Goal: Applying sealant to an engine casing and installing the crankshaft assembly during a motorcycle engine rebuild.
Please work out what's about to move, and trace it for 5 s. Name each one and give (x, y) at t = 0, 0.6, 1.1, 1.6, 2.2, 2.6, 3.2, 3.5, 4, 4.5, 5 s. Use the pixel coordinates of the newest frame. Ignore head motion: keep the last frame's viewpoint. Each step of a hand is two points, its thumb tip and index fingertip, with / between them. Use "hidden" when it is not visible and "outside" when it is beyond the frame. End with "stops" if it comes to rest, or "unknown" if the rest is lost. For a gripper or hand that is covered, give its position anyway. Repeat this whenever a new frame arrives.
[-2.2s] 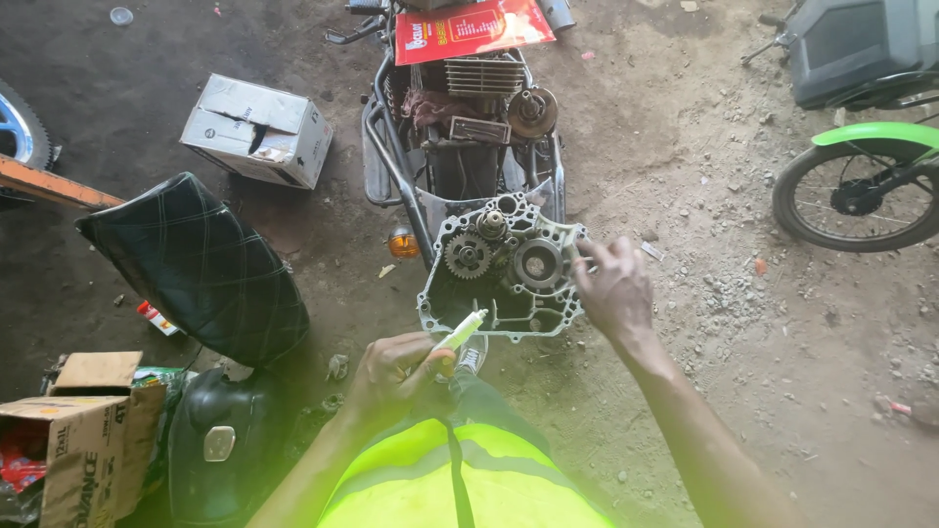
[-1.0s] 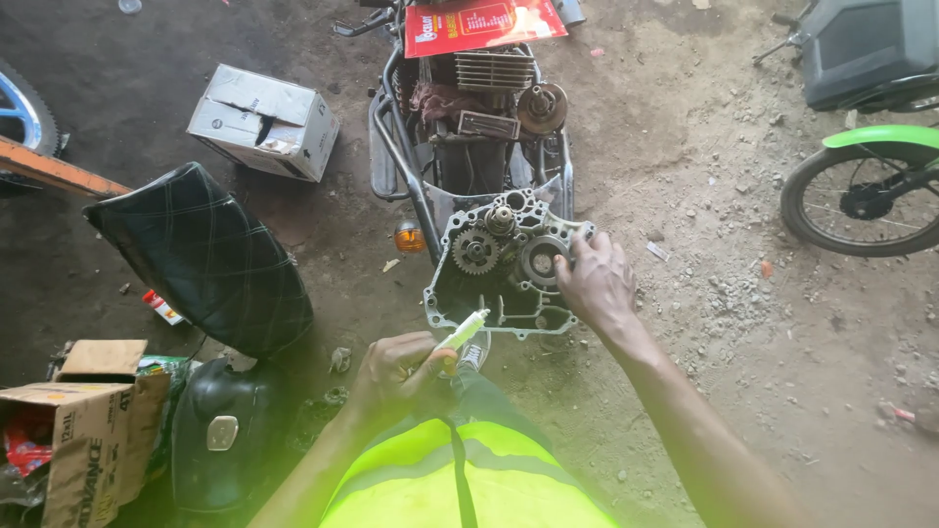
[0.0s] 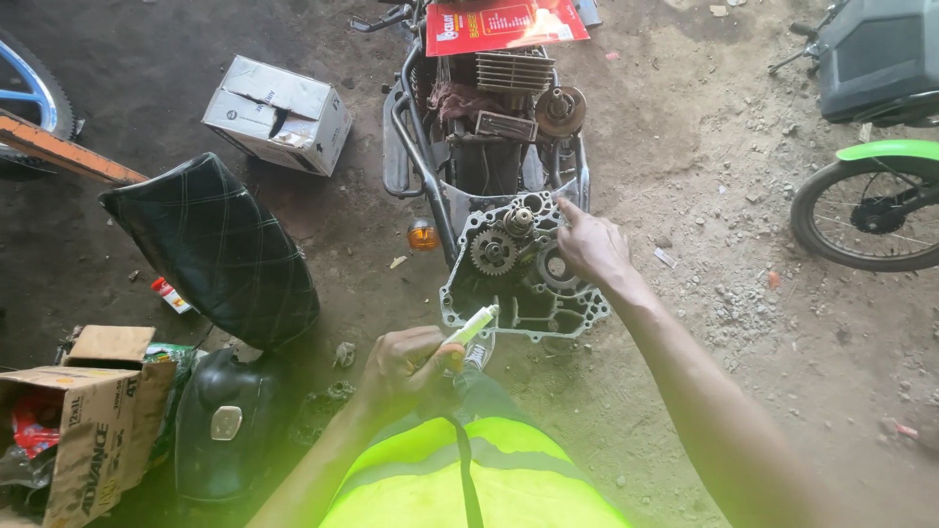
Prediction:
white sealant tube: (469, 329) (465, 325) (466, 324) (450, 334) (408, 348) (387, 351) (386, 347) (387, 348) (393, 351) (396, 360) (398, 366)
left hand: (455, 344)/(447, 374) (451, 340)/(442, 371) (454, 337)/(443, 367) (435, 349)/(421, 379) (397, 361)/(383, 393) (373, 365)/(366, 394) (373, 361)/(363, 392) (375, 362)/(360, 394) (378, 366)/(364, 399) (381, 375)/(368, 404) (382, 382)/(368, 412)
right hand: (561, 230)/(554, 205) (573, 243)/(557, 213) (523, 315)/(507, 291) (499, 342)/(484, 311) (465, 311)/(456, 276) (461, 298)/(453, 268) (443, 312)/(434, 287) (438, 328)/(428, 303) (439, 349)/(435, 318) (446, 347)/(446, 310) (436, 366)/(433, 328)

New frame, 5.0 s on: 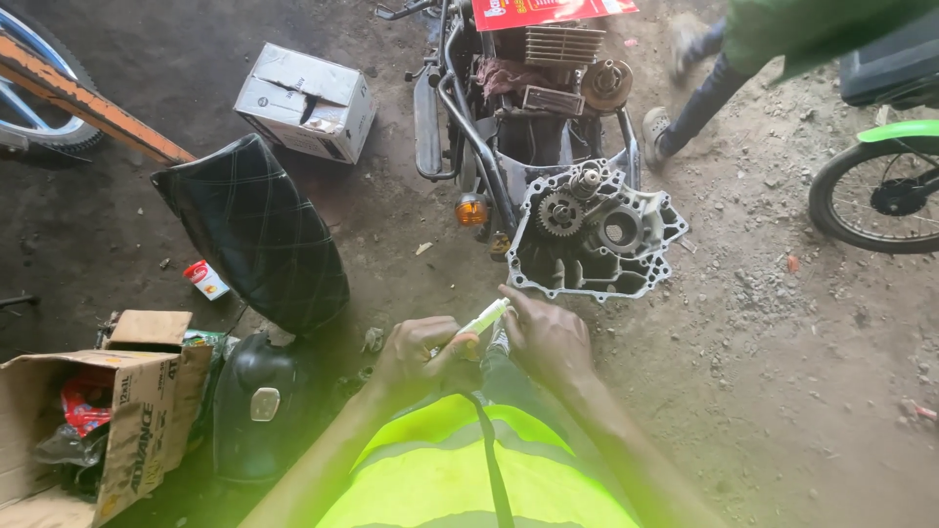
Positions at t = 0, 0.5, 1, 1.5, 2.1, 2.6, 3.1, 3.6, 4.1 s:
white sealant tube: (483, 320) (496, 317) (486, 324) (491, 329) (491, 326) (508, 352) (497, 377) (507, 371) (537, 342)
left hand: (470, 334)/(454, 364) (476, 333)/(460, 362) (472, 335)/(454, 369) (474, 337)/(455, 370) (473, 338)/(455, 368) (490, 354)/(484, 363) (481, 372)/(468, 380) (485, 373)/(472, 376) (501, 351)/(477, 358)
right hand: (510, 324)/(503, 289) (547, 341)/(555, 299) (512, 331)/(519, 286) (505, 325)/(513, 273) (541, 338)/(533, 294) (539, 340)/(549, 272) (527, 361)/(523, 302) (520, 345)/(513, 304) (553, 322)/(538, 281)

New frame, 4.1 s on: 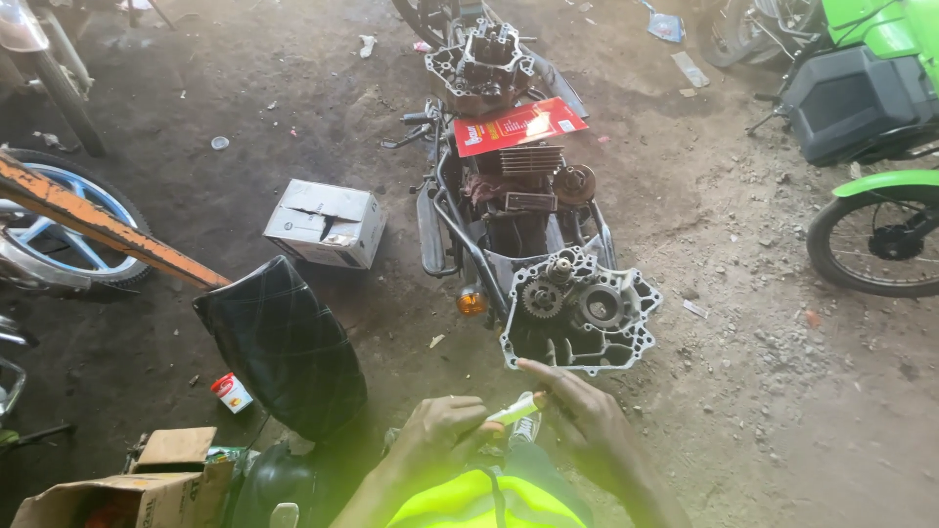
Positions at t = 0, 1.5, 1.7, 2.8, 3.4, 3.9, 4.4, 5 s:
white sealant tube: (512, 414) (493, 276) (513, 269) stops
pinkish cloth rag: (484, 189) (484, 189) (484, 189) (485, 177) (490, 142) (487, 166) (502, 177) (456, 178)
left hand: (501, 431)/(480, 441) (478, 280)/(479, 277) (497, 277)/(497, 272) (484, 189)/(493, 193) (483, 144)/(489, 128) (504, 182)/(506, 163) (507, 166)/(504, 190) (451, 180)/(451, 178)
right hand: (542, 398)/(525, 362) (545, 292)/(576, 275) (525, 278)/(560, 266) (502, 291)/(546, 276) (517, 184)/(521, 201) (525, 166)/(487, 153) (529, 179)/(482, 175) (474, 186)/(438, 175)

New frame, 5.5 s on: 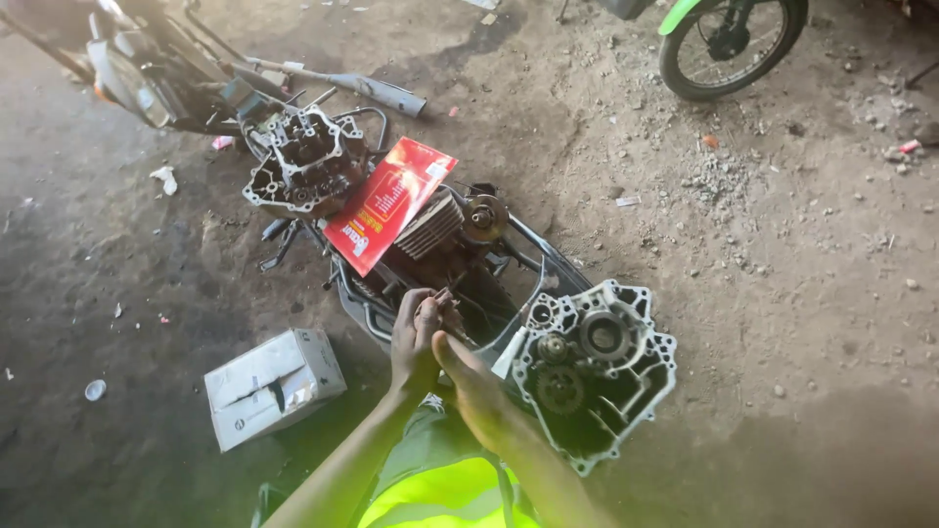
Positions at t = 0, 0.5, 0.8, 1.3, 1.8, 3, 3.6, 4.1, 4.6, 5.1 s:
pinkish cloth rag: (443, 315) (432, 253) (431, 268) (431, 268) (431, 268) (431, 268) (442, 268) (515, 282) (512, 281) (522, 357)
steel crankshaft assembly: (484, 219) (484, 219) (484, 217) (482, 217) (486, 184) (679, 465) (653, 377) (544, 306) (494, 358) (479, 360)
left hand: (431, 300)/(441, 300) (450, 275)/(455, 246) (494, 230)/(480, 208) (487, 205)/(483, 204) (475, 163)/(477, 163) (549, 447)/(545, 447) (413, 272)/(410, 268) (492, 335)/(510, 318) (497, 281)/(513, 280) (477, 358)/(499, 343)
right hand: (439, 337)/(420, 317) (466, 289)/(459, 282) (460, 334)/(451, 329) (474, 333)/(462, 328) (479, 255)/(490, 266) (792, 452)/(657, 393) (739, 360)/(654, 321) (509, 280)/(559, 313) (530, 323)/(518, 330) (535, 276)/(509, 285)

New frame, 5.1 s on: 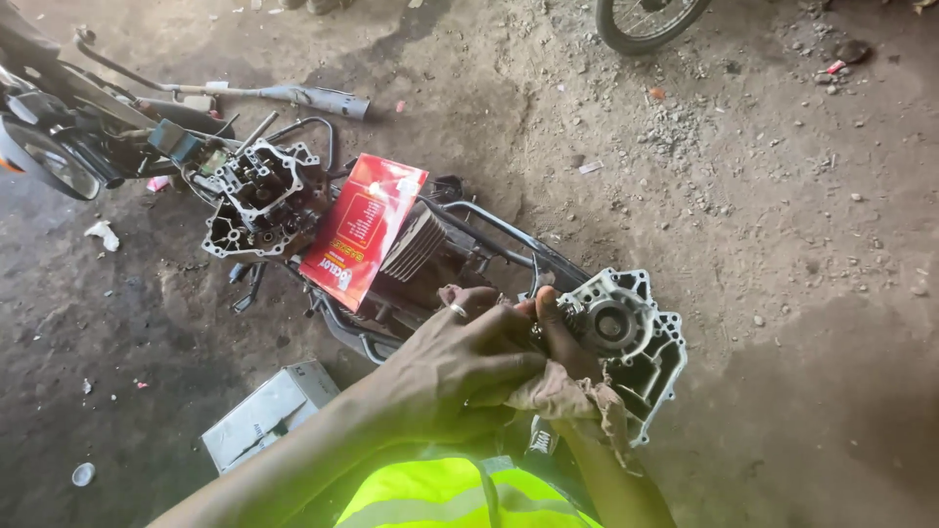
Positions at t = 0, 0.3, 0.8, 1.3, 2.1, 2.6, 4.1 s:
pinkish cloth rag: (569, 396) (560, 399) (483, 329) (465, 312) (524, 365) (507, 327) (475, 333)
steel crankshaft assembly: (514, 393) (503, 402) (501, 407) (509, 399) (502, 425) (542, 398) (527, 377)
left hand: (521, 403)/(541, 385) (535, 393)/(530, 369) (509, 394)/(497, 394) (484, 298)/(488, 350) (534, 350)/(543, 349) (542, 449)/(515, 330) (503, 418)/(522, 310)
right hand: (554, 301)/(526, 311) (542, 341)/(521, 313) (510, 350)/(531, 294) (513, 337)/(497, 346) (550, 352)/(555, 358) (590, 341)/(555, 332) (567, 344)/(531, 335)

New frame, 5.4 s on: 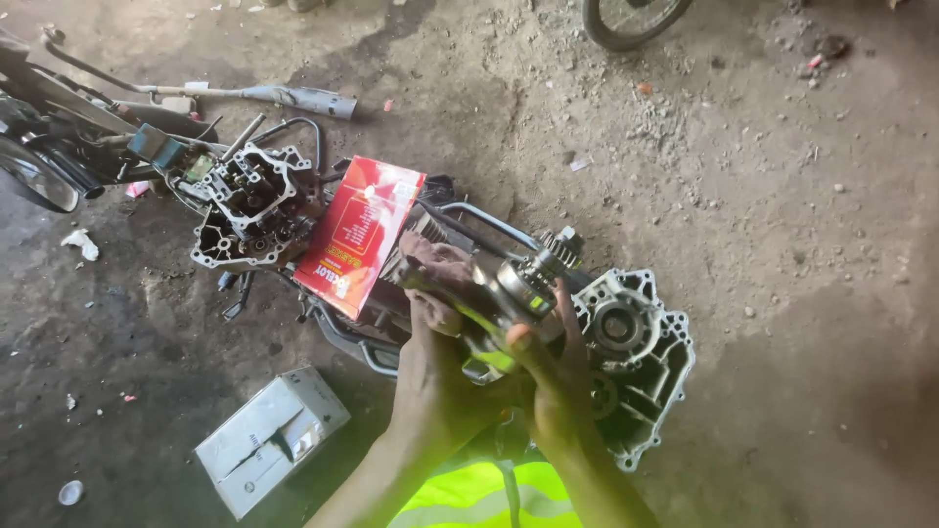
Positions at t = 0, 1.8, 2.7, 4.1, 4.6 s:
pinkish cloth rag: (437, 279) (554, 344) (518, 357) (588, 283) (583, 251)
steel crankshaft assembly: (506, 311) (582, 327) (585, 340) (608, 297) (672, 281)
left hand: (525, 377)/(449, 286) (532, 357)/(535, 344) (493, 394)/(497, 387) (631, 246)/(577, 269) (637, 182)/(594, 216)
right hand: (516, 341)/(560, 283) (550, 356)/(563, 345) (652, 348)/(561, 318) (601, 409)/(620, 351) (743, 297)/(722, 280)

